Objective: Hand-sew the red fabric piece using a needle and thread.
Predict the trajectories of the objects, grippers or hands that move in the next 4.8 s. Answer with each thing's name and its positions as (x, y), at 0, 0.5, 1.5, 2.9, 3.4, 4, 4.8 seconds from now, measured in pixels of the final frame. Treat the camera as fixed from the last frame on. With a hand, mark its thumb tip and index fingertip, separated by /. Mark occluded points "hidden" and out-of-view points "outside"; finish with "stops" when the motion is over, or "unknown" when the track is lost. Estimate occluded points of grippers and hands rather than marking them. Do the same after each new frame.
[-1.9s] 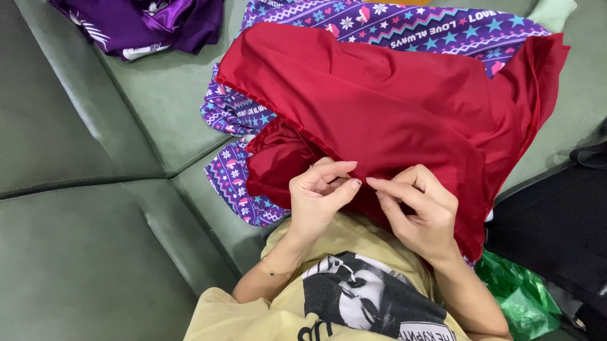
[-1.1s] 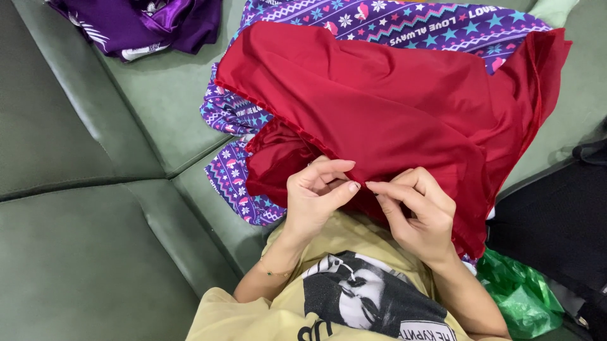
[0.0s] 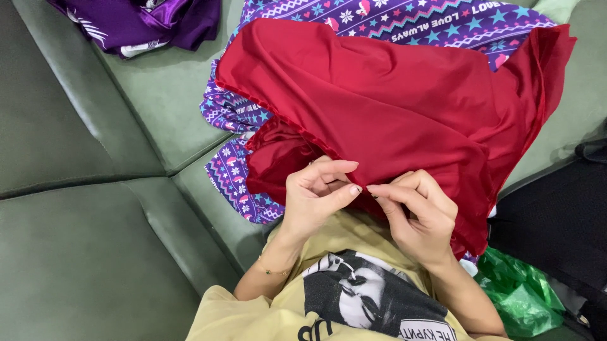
left hand: (357, 190)/(351, 164) (354, 190)/(349, 167) (348, 183)/(343, 165) (351, 191)/(344, 165) (350, 191)/(341, 172) (352, 189)/(340, 160) (344, 190)/(334, 173)
right hand: (379, 188)/(374, 189) (371, 192)/(370, 191) (372, 189)/(369, 190) (368, 190)/(367, 193) (369, 191)/(367, 193) (367, 190)/(367, 190) (362, 192)/(361, 193)

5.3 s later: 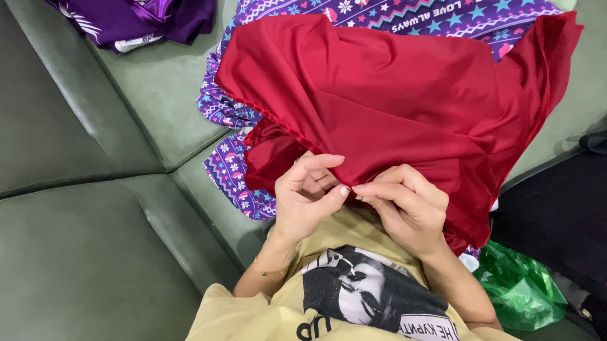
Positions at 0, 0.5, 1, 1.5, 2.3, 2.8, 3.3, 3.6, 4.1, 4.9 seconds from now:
left hand: (343, 187)/(336, 162) (343, 188)/(337, 166) (345, 188)/(334, 163) (339, 182)/(330, 168) (338, 186)/(330, 165) (339, 189)/(332, 166) (342, 190)/(335, 164) (341, 190)/(334, 164) (340, 185)/(333, 168) (336, 187)/(327, 170)

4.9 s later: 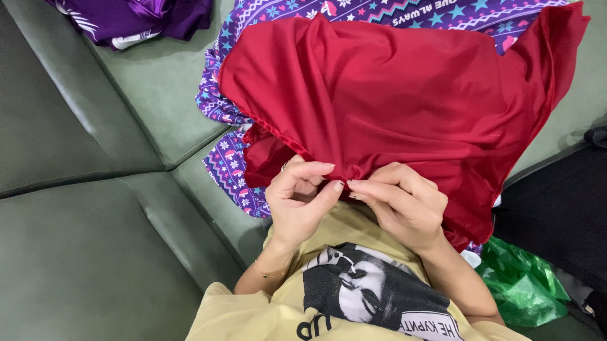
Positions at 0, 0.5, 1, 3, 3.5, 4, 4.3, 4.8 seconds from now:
red satin fabric: (394, 114) (393, 114) (395, 115) (406, 127) (407, 128) (409, 126) (402, 126) (425, 130)
left hand: (335, 184)/(326, 167) (342, 186)/(339, 161) (344, 176)/(351, 157) (361, 162)/(388, 166) (388, 189)/(383, 175) (371, 173)/(402, 178) (356, 160)/(373, 175) (250, 25)/(261, 17)
right hand: (354, 185)/(353, 188) (357, 182)/(354, 189) (366, 168)/(357, 176) unknown

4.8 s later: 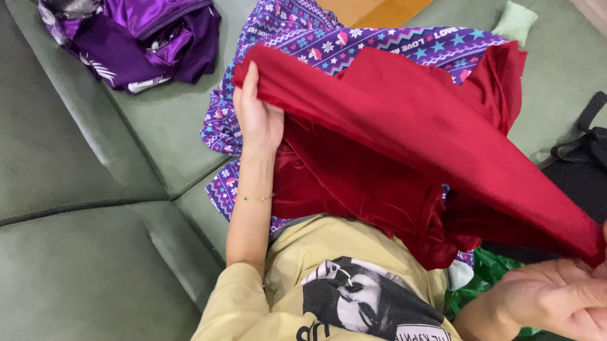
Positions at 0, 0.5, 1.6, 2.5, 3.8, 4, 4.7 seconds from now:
red satin fabric: (398, 142) (412, 108) (372, 121) (366, 118) stops
left hand: (250, 65)/(259, 58) outside (369, 191)/(366, 169) (364, 196)/(359, 174) (364, 203)/(358, 181) (365, 203)/(359, 176) (352, 194)/(345, 175)
right hand: outside/(601, 259) outside (425, 232)/(424, 236) (385, 202)/(379, 194) (373, 202)/(375, 201) (374, 198)/(375, 201) (371, 199)/(370, 198)

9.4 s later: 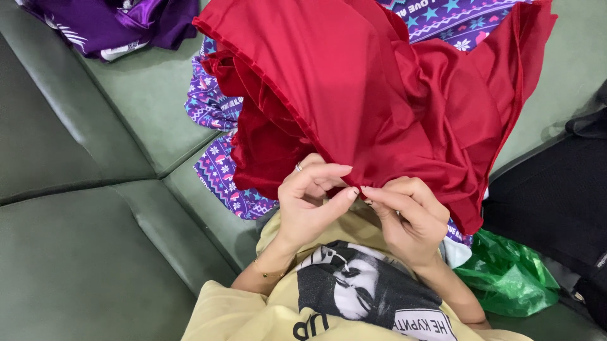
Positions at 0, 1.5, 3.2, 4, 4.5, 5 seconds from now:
left hand: (353, 189)/(349, 168) (354, 191)/(356, 163) (381, 208)/(377, 203) (365, 198)/(366, 191) (357, 199)/(358, 192) (369, 203)/(377, 188)

